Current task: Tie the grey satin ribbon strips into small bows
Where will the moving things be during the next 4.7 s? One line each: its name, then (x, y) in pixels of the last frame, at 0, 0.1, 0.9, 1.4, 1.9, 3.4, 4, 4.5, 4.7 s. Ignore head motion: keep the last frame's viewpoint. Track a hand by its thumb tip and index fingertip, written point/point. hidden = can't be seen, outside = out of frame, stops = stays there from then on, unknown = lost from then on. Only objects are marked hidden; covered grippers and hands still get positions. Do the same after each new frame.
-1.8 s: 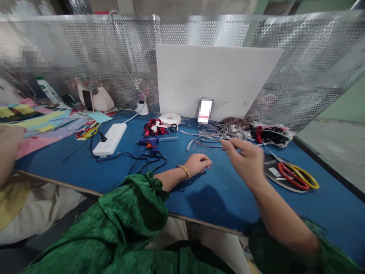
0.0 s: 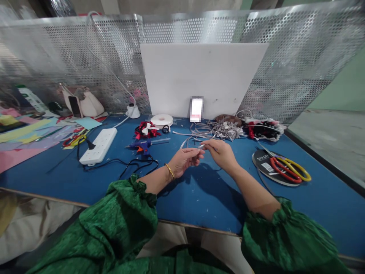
grey satin ribbon strip: (203, 146) (203, 146) (193, 147) (191, 158) (190, 153) (199, 154) stops
left hand: (201, 151)/(204, 153) (202, 151)/(204, 153) (189, 138)/(188, 132) (193, 142)/(191, 133) (198, 151)/(199, 141) (206, 157)/(209, 153) (204, 156)/(207, 154) (205, 157)/(210, 151) (204, 155)/(209, 148)
right hand: (206, 146)/(200, 145) (206, 145)/(200, 145) (197, 151)/(196, 150) (194, 158)/(191, 158) (198, 154)/(197, 155) (201, 146)/(206, 149) (204, 143)/(207, 148) (206, 146)/(201, 144) (205, 145)/(201, 147)

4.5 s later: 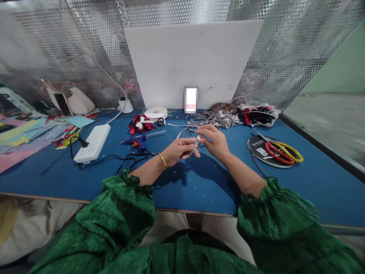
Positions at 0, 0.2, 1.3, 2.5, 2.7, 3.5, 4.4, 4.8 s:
grey satin ribbon strip: (197, 142) (196, 142) (186, 138) (194, 138) (194, 140) (190, 145) (197, 143) (194, 140)
left hand: (199, 146)/(205, 140) (199, 145)/(204, 138) (190, 135)/(189, 127) (197, 146)/(198, 133) (194, 146)/(197, 133) (195, 149)/(201, 141) (200, 150)/(203, 136) (197, 145)/(198, 133)
right hand: (200, 136)/(195, 134) (200, 135)/(196, 137) (188, 145)/(186, 146) (196, 135)/(196, 139) (196, 137)/(199, 144) (194, 143)/(196, 148) (191, 148)/(191, 148) (194, 139)/(196, 141)

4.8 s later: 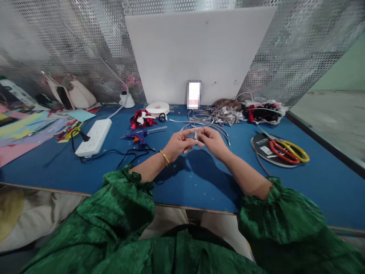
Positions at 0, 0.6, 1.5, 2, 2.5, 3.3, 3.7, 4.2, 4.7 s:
left hand: (199, 142)/(201, 129) (196, 138)/(197, 128) (197, 143)/(201, 131) (202, 148)/(206, 135) (200, 142)/(200, 130) (197, 138)/(195, 127) (197, 141)/(197, 133) (195, 143)/(199, 140) (197, 145)/(201, 140)

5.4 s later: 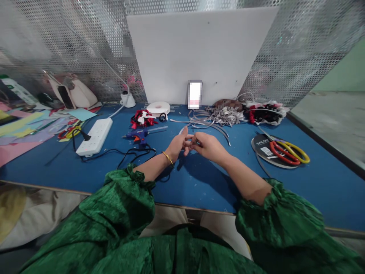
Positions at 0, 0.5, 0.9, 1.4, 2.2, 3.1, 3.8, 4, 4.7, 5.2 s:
left hand: (188, 126)/(200, 140) (191, 128)/(203, 138) (193, 133)/(199, 136) (201, 142)/(203, 137) (198, 139)/(201, 134) (198, 138)/(198, 140) (200, 140)/(199, 140) (201, 141)/(199, 144) (193, 135)/(191, 136) (195, 138)/(193, 140)
right hand: (192, 145)/(194, 145) (198, 131)/(204, 139) (196, 132)/(200, 139) (196, 134)/(200, 139) (200, 129)/(203, 137) (197, 131)/(202, 139) (197, 131)/(202, 137) (195, 132)/(200, 139) (196, 135)/(197, 135) (196, 136)/(196, 136)

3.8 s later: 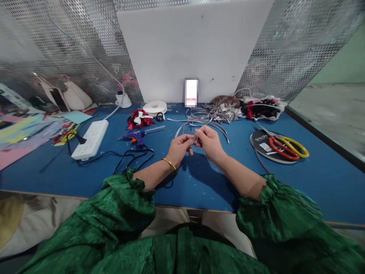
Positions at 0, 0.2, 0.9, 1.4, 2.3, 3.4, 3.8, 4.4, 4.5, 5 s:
left hand: (197, 139)/(197, 140) (198, 140)/(196, 143) (190, 135)/(188, 136) (192, 138)/(190, 139) (190, 140)/(191, 141) (189, 139)/(191, 138) (190, 140)/(191, 137) stops
right hand: (194, 130)/(199, 136) (191, 132)/(197, 138) (192, 134)/(194, 134) (193, 135)/(193, 135) (193, 136)/(195, 138) (194, 137)/(191, 139) (194, 137)/(193, 139) (195, 141)/(195, 143) (194, 140)/(195, 142) (194, 137)/(196, 137)

